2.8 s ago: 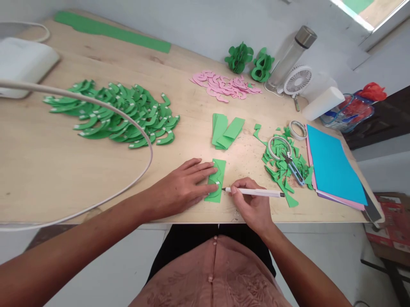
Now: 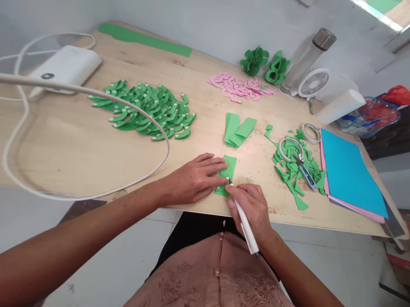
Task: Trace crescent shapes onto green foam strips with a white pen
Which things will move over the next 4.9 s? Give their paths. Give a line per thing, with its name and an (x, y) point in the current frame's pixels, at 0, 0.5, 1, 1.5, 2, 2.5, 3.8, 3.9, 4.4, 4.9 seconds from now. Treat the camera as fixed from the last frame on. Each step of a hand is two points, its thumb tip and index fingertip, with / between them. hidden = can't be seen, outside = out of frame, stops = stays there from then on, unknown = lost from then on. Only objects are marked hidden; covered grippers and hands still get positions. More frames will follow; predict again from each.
white pen: (244, 219) (258, 215) (250, 206) (246, 207) (246, 208) (252, 208) (249, 209) (246, 209) (249, 209) (253, 209)
right hand: (231, 200)/(224, 190) (237, 198)/(229, 189) (230, 196)/(225, 197) (227, 198)/(222, 198) (228, 198)/(222, 199) (232, 198)/(226, 199) (229, 199)/(224, 198) (228, 198)/(222, 198) (230, 197)/(225, 198) (233, 198)/(229, 199)

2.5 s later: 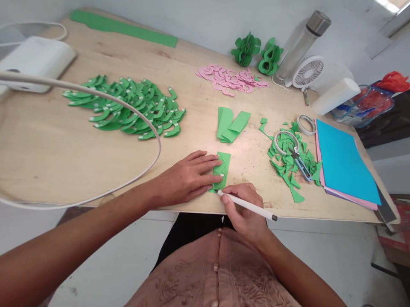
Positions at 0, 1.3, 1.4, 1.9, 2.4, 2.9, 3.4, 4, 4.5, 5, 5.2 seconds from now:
white pen: (247, 205) (244, 206) (241, 206) (244, 206) (248, 206) (250, 205) (254, 203) (256, 201) (255, 199) (260, 203) (252, 205)
right hand: (226, 196)/(221, 197) (223, 197)/(218, 197) (222, 197)/(216, 197) (224, 195)/(219, 196) (228, 196)/(223, 197) (229, 195)/(225, 196) (233, 194)/(228, 195) (237, 191)/(232, 193) (237, 187)/(232, 190) (243, 188)/(237, 179) (238, 189)/(230, 177)

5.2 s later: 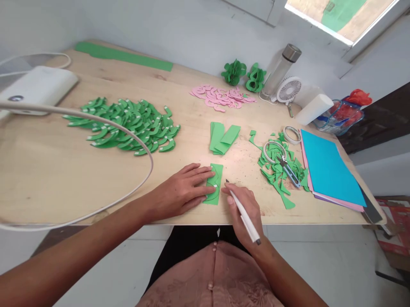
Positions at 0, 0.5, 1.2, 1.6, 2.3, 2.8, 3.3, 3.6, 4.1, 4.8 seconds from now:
white pen: (243, 212) (229, 219) (228, 218) (227, 219) (228, 193) (224, 192) (223, 193) (223, 193) stops
left hand: (204, 194)/(215, 192) (205, 194)/(216, 191) (201, 185)/(211, 180) (204, 188)/(212, 183) (202, 185)/(210, 182) stops
right hand: (230, 198)/(222, 187) (221, 202)/(214, 189) (221, 202)/(213, 190) (221, 203)/(214, 190) (219, 183)/(215, 170) (215, 183)/(212, 171) (215, 183)/(210, 171) (215, 183)/(210, 171) (214, 181)/(210, 172) (215, 180)/(210, 172)

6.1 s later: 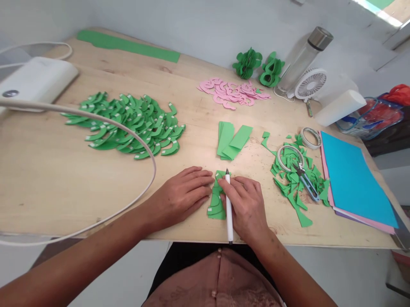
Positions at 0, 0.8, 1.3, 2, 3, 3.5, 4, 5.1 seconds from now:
left hand: (209, 195)/(213, 195) (209, 195)/(215, 196) (209, 194)/(217, 193) (211, 193)/(219, 190) stops

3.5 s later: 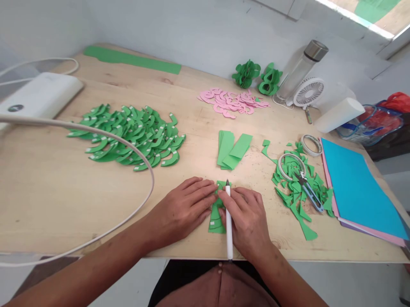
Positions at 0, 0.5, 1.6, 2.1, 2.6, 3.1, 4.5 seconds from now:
white pen: (229, 221) (229, 221) (229, 222) (230, 220) (229, 220) (229, 221) (235, 234)
left hand: (212, 206)/(219, 200) (211, 205)/(219, 201) (212, 205)/(219, 201) (210, 206)/(215, 204) (208, 208)/(219, 205) (204, 211)/(217, 206) (202, 211)/(220, 206)
right hand: (223, 205)/(218, 193) (223, 206)/(217, 192) (223, 206)/(217, 193) (224, 205)/(218, 194) (225, 206)/(218, 195) (224, 207)/(219, 195) (219, 217)/(213, 204)

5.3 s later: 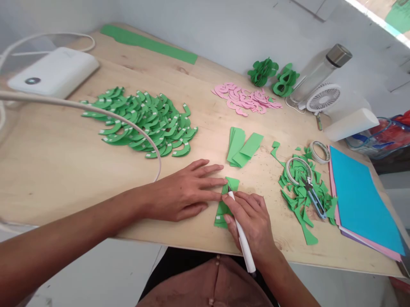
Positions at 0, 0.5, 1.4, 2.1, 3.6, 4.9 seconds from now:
white pen: (242, 231) (252, 228) (255, 207) (253, 213) (257, 223) (256, 205)
right hand: (228, 212)/(220, 199) (235, 209)/(227, 193) (231, 193)/(230, 191) (232, 195)/(229, 194) (235, 202)/(232, 203) (232, 197)/(230, 201)

